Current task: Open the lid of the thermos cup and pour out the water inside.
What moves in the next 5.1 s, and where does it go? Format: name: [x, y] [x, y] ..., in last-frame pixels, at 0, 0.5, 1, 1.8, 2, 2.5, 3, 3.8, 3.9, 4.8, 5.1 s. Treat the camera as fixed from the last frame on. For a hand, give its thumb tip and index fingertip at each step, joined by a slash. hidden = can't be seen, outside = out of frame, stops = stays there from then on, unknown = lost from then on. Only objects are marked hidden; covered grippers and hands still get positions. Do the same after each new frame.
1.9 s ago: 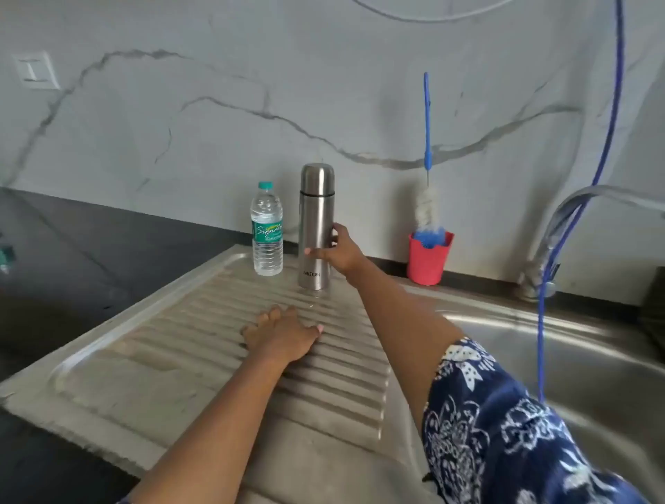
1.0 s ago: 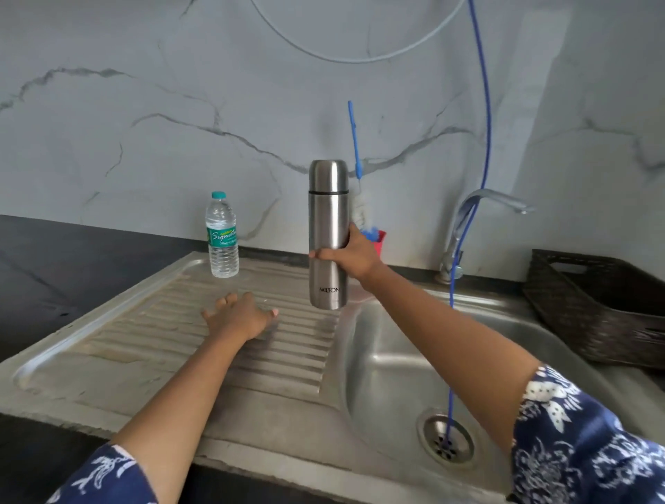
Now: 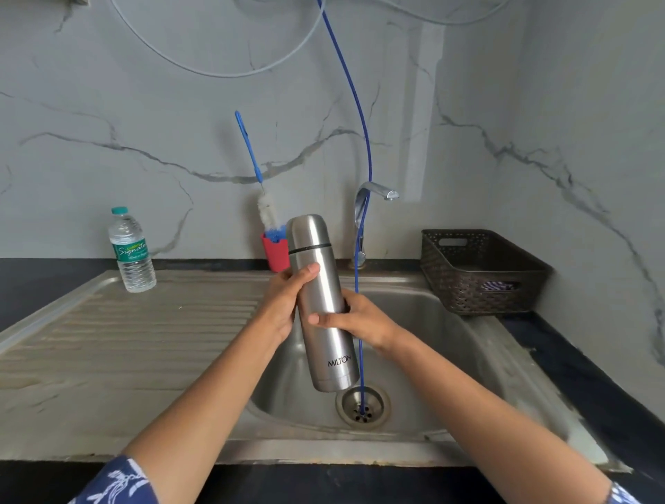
stainless steel thermos body: [323, 317] [312, 304] [317, 331] [323, 336] [327, 334] [323, 336] [333, 315] [329, 320] stops
steel thermos cup lid: [308, 232] [294, 222] [323, 246] [334, 256] [330, 244] [333, 253] [344, 234] [341, 240] stops
left hand: [322, 271]/[324, 265] [320, 265]/[314, 263] [338, 304]/[330, 285] [341, 313]/[341, 294] [339, 304]/[344, 291] [345, 310]/[339, 285] [354, 327]/[340, 290] [350, 333]/[338, 296] stops
right hand: [306, 321]/[310, 301] [308, 346]/[314, 329] [295, 207]/[323, 226] [312, 245]/[329, 236] [307, 235]/[310, 243] [315, 274]/[322, 240] [316, 235]/[341, 229] [333, 245]/[344, 236] [351, 249]/[328, 223] [320, 243]/[348, 240] [316, 224]/[342, 228]

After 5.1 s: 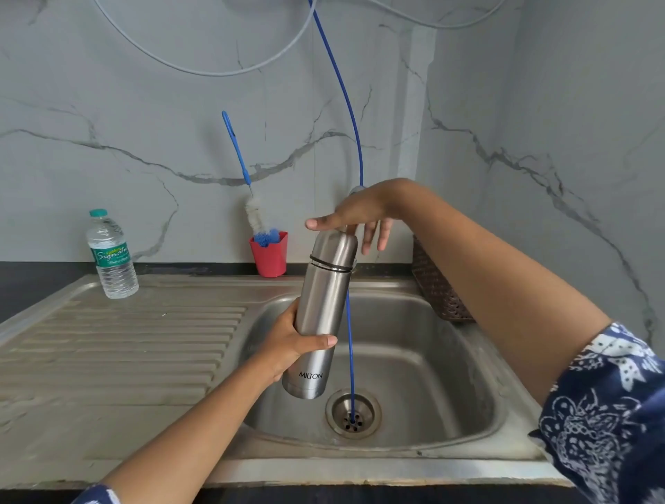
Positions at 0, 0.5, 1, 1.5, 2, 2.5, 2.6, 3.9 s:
stainless steel thermos body: [316, 331] [305, 323] [210, 289] [117, 296] [134, 299] [278, 314] [294, 318] [315, 330]
steel thermos cup lid: [335, 247] [326, 220] [281, 246] [198, 314] [193, 321] stops
black thermos stopper: hidden [317, 239] [204, 197] [92, 207] [113, 205] [301, 229] [323, 233] [337, 244]
left hand: [338, 346]/[325, 306] [327, 337]/[314, 297] [233, 299]/[218, 269] [146, 302]/[123, 274] [156, 305]/[145, 278] [296, 333]/[286, 292] [315, 335]/[304, 289] [338, 346]/[323, 304]
right hand: [305, 231]/[332, 234] [329, 238]/[314, 214] [283, 267]/[279, 235] [200, 330]/[207, 300] [204, 317]/[216, 287] [282, 204]/[307, 232] [293, 218]/[328, 238] [311, 236]/[343, 248]

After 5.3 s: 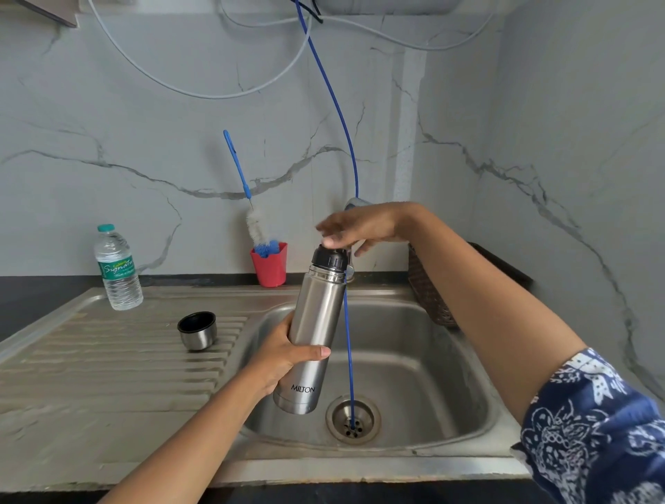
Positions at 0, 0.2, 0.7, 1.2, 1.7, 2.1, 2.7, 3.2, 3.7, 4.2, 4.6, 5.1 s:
stainless steel thermos body: [312, 343] [312, 342] [293, 333] [150, 317] [69, 340] [64, 346] [200, 325] [319, 328] [353, 323] [372, 357] [381, 363] [386, 364]
black thermos stopper: [330, 257] [330, 259] [314, 225] [233, 250] [175, 355] [168, 367] stops
left hand: [331, 359]/[319, 317] [331, 360]/[318, 318] [312, 352]/[303, 312] [168, 338]/[164, 296] [94, 355]/[87, 316] [88, 359]/[81, 320] [221, 345]/[210, 299] [341, 349]/[329, 305] [290, 349]/[266, 334] [271, 363]/[254, 344] stops
right hand: [319, 247]/[321, 238] [299, 251]/[342, 261] [325, 234]/[306, 218] [239, 261]/[228, 244] [181, 367]/[172, 342] [168, 382]/[165, 351] [199, 278]/[202, 272] [300, 290]/[309, 266] [332, 293]/[349, 269] [340, 360]/[346, 323] [347, 382]/[341, 336] [353, 387]/[345, 347]

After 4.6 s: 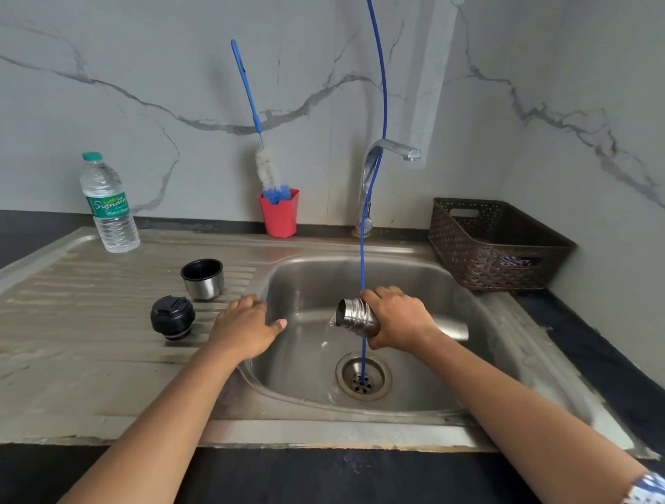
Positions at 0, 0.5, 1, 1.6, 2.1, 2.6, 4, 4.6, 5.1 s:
stainless steel thermos body: [403, 323] [408, 324] [410, 323] [408, 319] [408, 315] [405, 305] [399, 283] [400, 253] [386, 255]
left hand: [285, 315]/[265, 297] [290, 319]/[266, 298] [289, 318]/[266, 300] [293, 320]/[266, 301] [296, 323]/[266, 301] [297, 323]/[266, 301] [295, 325]/[261, 293] [292, 324]/[256, 294] [291, 322]/[256, 294]
right hand: [366, 340]/[361, 293] [371, 345]/[363, 304] [374, 345]/[363, 305] [375, 345]/[361, 305] [378, 336]/[359, 301] [376, 328]/[356, 298] [379, 329]/[352, 295] [380, 291]/[350, 270] [375, 295]/[342, 286]

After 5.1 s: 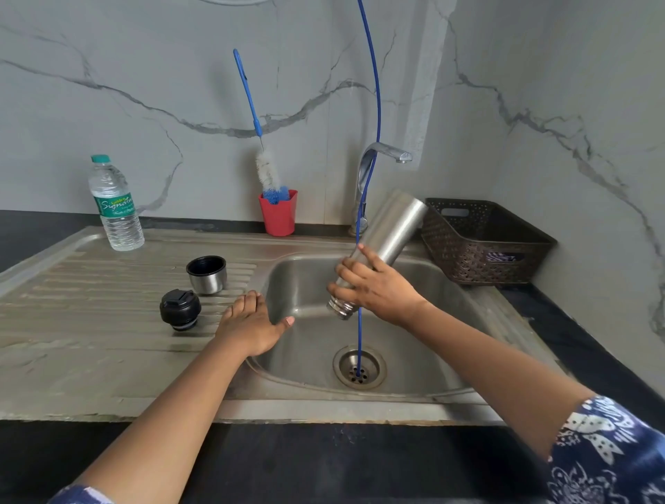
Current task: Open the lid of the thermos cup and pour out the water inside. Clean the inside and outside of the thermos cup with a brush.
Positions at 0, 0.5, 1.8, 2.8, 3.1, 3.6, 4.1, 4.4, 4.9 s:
stainless steel thermos body: [379, 251] [393, 249] [203, 188] [206, 199] [211, 201] [210, 203] [219, 214] [235, 222] [270, 249]
blue and white bottle brush: [259, 134] [259, 134] [255, 127] [267, 138] [274, 128] [288, 82] [310, 68] [368, 67] [458, 119]
left hand: [291, 314]/[258, 289] [290, 301]/[262, 284] [231, 213]/[199, 184] [229, 222]/[206, 200] [235, 220]/[212, 202] [235, 214]/[214, 204] [237, 229]/[221, 212] [253, 243]/[232, 220] [280, 282]/[259, 243]
right hand: [370, 289]/[339, 281] [362, 275]/[349, 227] [272, 118]/[251, 104] [272, 115]/[275, 116] [279, 105]/[276, 102] [301, 50]/[295, 46] [329, 45]/[326, 48] [386, 47]/[385, 51] [494, 98]/[481, 105]

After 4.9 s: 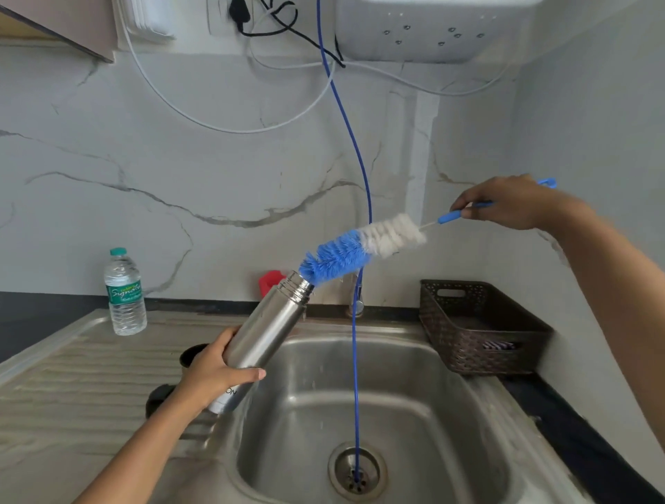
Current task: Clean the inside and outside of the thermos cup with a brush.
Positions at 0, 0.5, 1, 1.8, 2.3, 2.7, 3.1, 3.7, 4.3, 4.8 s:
stainless steel thermos body: [260, 343] [268, 352] [270, 355] [300, 383] [299, 382] [306, 381] [314, 378] [320, 384] [322, 377] [314, 390]
blue and white bottle brush: [431, 223] [429, 216] [383, 174] [421, 220] [399, 243] [360, 279] [355, 310] [367, 272] [368, 271] [363, 256]
left hand: [266, 379]/[250, 335] [272, 388]/[260, 338] [281, 395]/[268, 347] [300, 423]/[297, 368] [302, 425]/[295, 366] [309, 424]/[305, 371] [320, 417]/[313, 367] [327, 427]/[326, 373] [339, 415]/[324, 366] [329, 420]/[317, 370]
right hand: [462, 207]/[452, 210] [456, 204]/[441, 205] [402, 150]/[391, 157] [425, 213]/[427, 210] [408, 232]/[407, 235] [368, 264]/[370, 261] [357, 296]/[358, 295] [370, 256]/[371, 255] [370, 257]/[372, 254] [364, 243]/[370, 238]

